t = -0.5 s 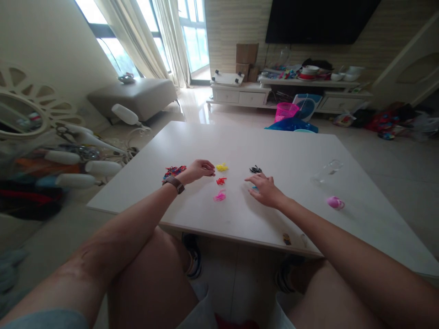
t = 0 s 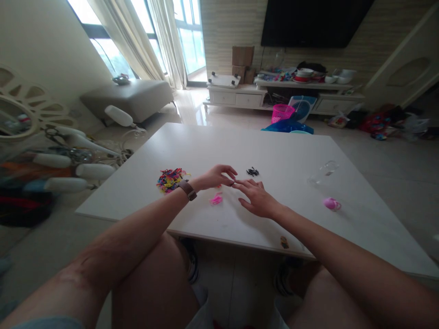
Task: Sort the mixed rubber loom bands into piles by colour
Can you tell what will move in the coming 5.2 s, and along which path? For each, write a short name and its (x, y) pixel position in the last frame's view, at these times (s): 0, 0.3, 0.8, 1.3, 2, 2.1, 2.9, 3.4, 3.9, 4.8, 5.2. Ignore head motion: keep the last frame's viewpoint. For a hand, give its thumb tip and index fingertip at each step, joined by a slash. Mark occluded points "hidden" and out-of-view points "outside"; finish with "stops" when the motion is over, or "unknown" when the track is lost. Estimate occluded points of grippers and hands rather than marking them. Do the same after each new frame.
black loom band: (233, 185) (232, 186) (231, 188) (232, 187) (232, 189) (232, 189) (232, 190) (232, 191) (232, 191) (254, 172) hidden
left hand: (235, 184)/(236, 176) (236, 185)/(238, 177) (231, 188)/(232, 182) (218, 193)/(223, 192) (217, 195)/(223, 193) (217, 195)/(223, 193) (219, 197)/(223, 199) (219, 198)/(222, 200) (218, 198)/(222, 201) (219, 193)/(220, 193) (186, 159)/(188, 159)
right hand: (241, 198)/(231, 186) (241, 199)/(231, 188) (241, 199)/(230, 191) (241, 200)/(232, 192) (242, 201)/(232, 194) (241, 201)/(232, 194) (241, 201)/(232, 196) (241, 202)/(232, 196) (241, 202)/(232, 197) (256, 178)/(254, 168) (259, 176)/(258, 169)

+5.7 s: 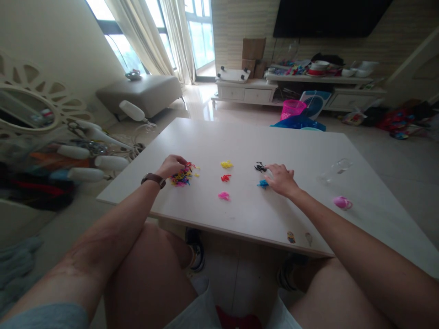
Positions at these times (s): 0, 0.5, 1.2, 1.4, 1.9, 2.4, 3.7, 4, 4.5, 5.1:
red loom band: hidden hidden hidden hidden (221, 171) (243, 175) (227, 167) (225, 174) hidden hidden
yellow loom band: hidden hidden hidden hidden (220, 172) (241, 177) (241, 180) (242, 180) (243, 181) (226, 165)
left hand: (186, 169)/(187, 166) (187, 171)/(190, 168) (188, 167)/(189, 165) (191, 166)/(191, 164) (225, 173)/(223, 169) (245, 177)/(245, 174) (230, 173)/(230, 170) (224, 175)/(226, 173) (242, 184)/(244, 182) (226, 164)/(225, 164)
right hand: (266, 175)/(264, 169) (265, 176)/(263, 171) (264, 178)/(263, 173) (264, 178)/(262, 173) (255, 185)/(250, 179) (247, 194)/(237, 179) (247, 195)/(239, 184) stops

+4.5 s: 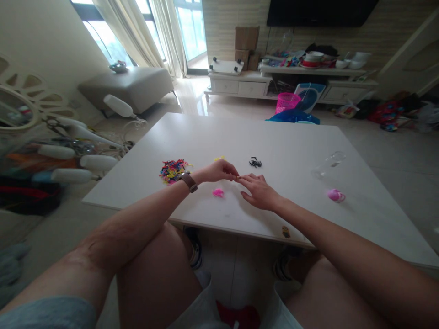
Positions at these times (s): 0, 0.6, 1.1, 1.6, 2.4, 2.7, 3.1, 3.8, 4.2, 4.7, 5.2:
yellow loom band: (237, 177) (220, 162) hidden hidden hidden hidden hidden hidden hidden hidden hidden
left hand: (236, 181)/(238, 179) (220, 161)/(219, 160) (221, 155)/(218, 155) (199, 149)/(198, 149) (184, 173)/(185, 169) (183, 172)/(185, 170) (185, 170)/(185, 167) (186, 168)/(186, 164) stops
right hand: (242, 192)/(233, 181) (242, 192)/(234, 184) (242, 192)/(234, 184) (242, 192)/(235, 185) (244, 194)/(236, 189) (243, 194)/(236, 189) (243, 194)/(236, 190) stops

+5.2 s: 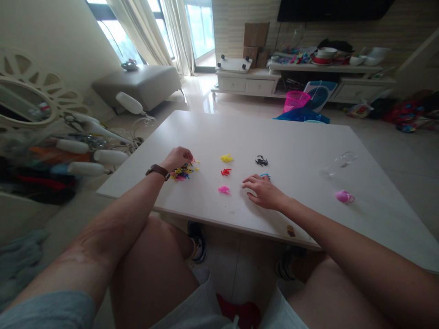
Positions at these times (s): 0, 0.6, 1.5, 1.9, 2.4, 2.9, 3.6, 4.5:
pink loom band: hidden hidden hidden (201, 162) (236, 175) (248, 176) (248, 179) (224, 187)
black loom band: hidden hidden hidden hidden (236, 174) (249, 176) stops
left hand: (191, 162)/(192, 161) (190, 160)/(190, 159) (192, 161)/(191, 159) (206, 161)/(202, 158) (240, 172)/(237, 170) (254, 174)/(247, 172) (252, 175)/(246, 174) (222, 187)/(224, 184)
right hand: (248, 193)/(242, 191) (248, 194)/(243, 192) (248, 195)/(244, 195) (248, 195)/(243, 193) (245, 188)/(239, 178) (247, 176)/(249, 178) (248, 179)/(252, 176) (250, 180)/(253, 176)

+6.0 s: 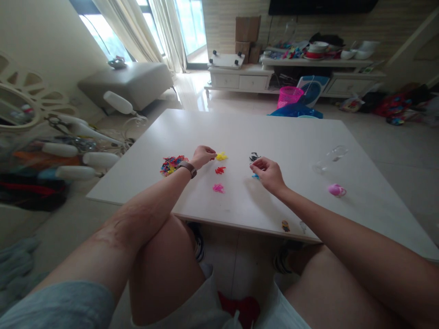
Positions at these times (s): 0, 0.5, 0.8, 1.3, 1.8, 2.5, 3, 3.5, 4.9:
left hand: (218, 157)/(216, 155) (212, 156)/(211, 154) (201, 149)/(200, 149) (183, 152)/(180, 151) unknown
right hand: (250, 165)/(252, 168) (259, 158)/(260, 159) (260, 161)/(258, 158) (261, 164)/(258, 160) (259, 168)/(256, 165) (258, 169)/(255, 167) (257, 170)/(254, 168) (257, 171)/(254, 169) (247, 176)/(240, 170)

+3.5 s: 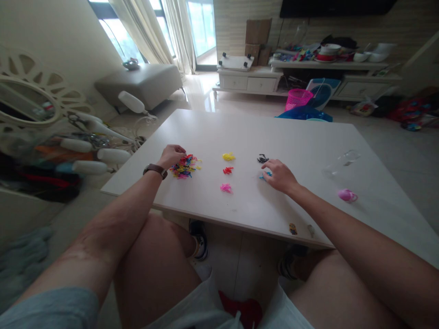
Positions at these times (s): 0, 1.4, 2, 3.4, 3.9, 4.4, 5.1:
blue loom band: hidden (242, 169) (245, 171) (265, 169) (270, 173) (267, 175) hidden
red loom band: hidden (240, 170) (242, 173) (228, 171) hidden hidden hidden
left hand: (188, 156)/(186, 155) (242, 171)/(244, 165) (246, 175)/(247, 167) (227, 170)/(232, 171) (225, 168)/(229, 168) (225, 167)/(227, 167) (222, 163)/(224, 163)
right hand: (264, 173)/(261, 170) (255, 177)/(247, 171) (252, 182)/(244, 176) (266, 169)/(264, 171) (274, 171)/(272, 173) (269, 177)/(267, 177) (269, 176)/(268, 178)

